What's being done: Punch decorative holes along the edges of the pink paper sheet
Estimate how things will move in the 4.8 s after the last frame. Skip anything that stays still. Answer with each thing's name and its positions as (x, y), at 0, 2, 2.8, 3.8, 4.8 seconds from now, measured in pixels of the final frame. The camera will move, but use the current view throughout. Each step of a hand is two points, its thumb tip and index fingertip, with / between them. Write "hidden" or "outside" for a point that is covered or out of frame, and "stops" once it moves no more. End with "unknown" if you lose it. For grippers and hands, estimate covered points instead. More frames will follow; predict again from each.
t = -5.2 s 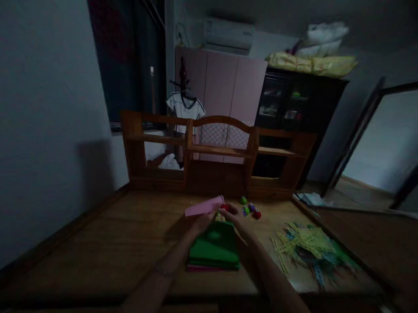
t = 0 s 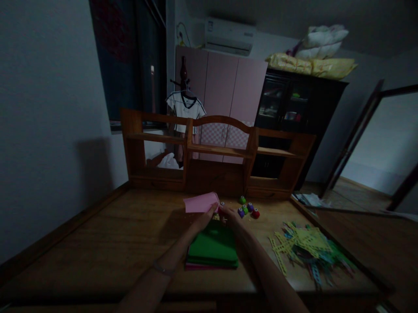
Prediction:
left hand: (217, 204)/(221, 212) (216, 214)/(218, 210) (217, 209)/(221, 211) (218, 207)/(219, 210) (217, 205)/(217, 210)

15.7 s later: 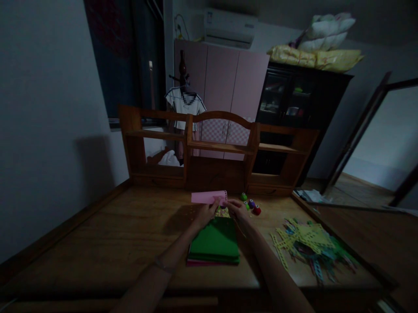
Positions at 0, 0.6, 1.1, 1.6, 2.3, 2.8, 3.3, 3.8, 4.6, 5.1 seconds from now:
pink paper sheet: (209, 197) (209, 198) (208, 197) (209, 197) (211, 195) (213, 193) (218, 201) (221, 198) (217, 189) (218, 190)
right hand: (227, 203)/(226, 205) (228, 203)/(227, 206) (228, 203)/(227, 206) (229, 203)/(228, 206) (231, 198)/(228, 204) (230, 200)/(229, 203) (237, 197)/(237, 198) (240, 198)/(240, 196) unknown

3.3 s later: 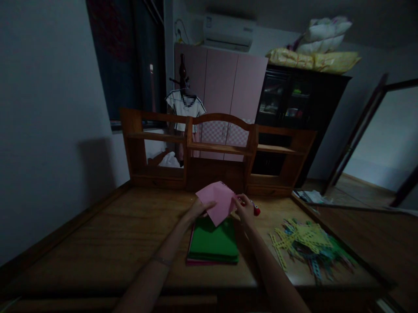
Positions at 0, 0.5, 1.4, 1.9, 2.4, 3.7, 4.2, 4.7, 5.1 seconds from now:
pink paper sheet: (217, 202) (221, 199) (216, 190) (217, 191) (216, 191) (218, 194) (222, 195) (224, 197) (219, 193)
left hand: (215, 202)/(214, 201) (213, 202)/(213, 208) (215, 198)/(215, 214) (215, 199)/(214, 215) (217, 202)/(216, 216) (220, 207)/(217, 215) (219, 207)/(217, 214) (217, 204)/(218, 209) (218, 205)/(216, 202)

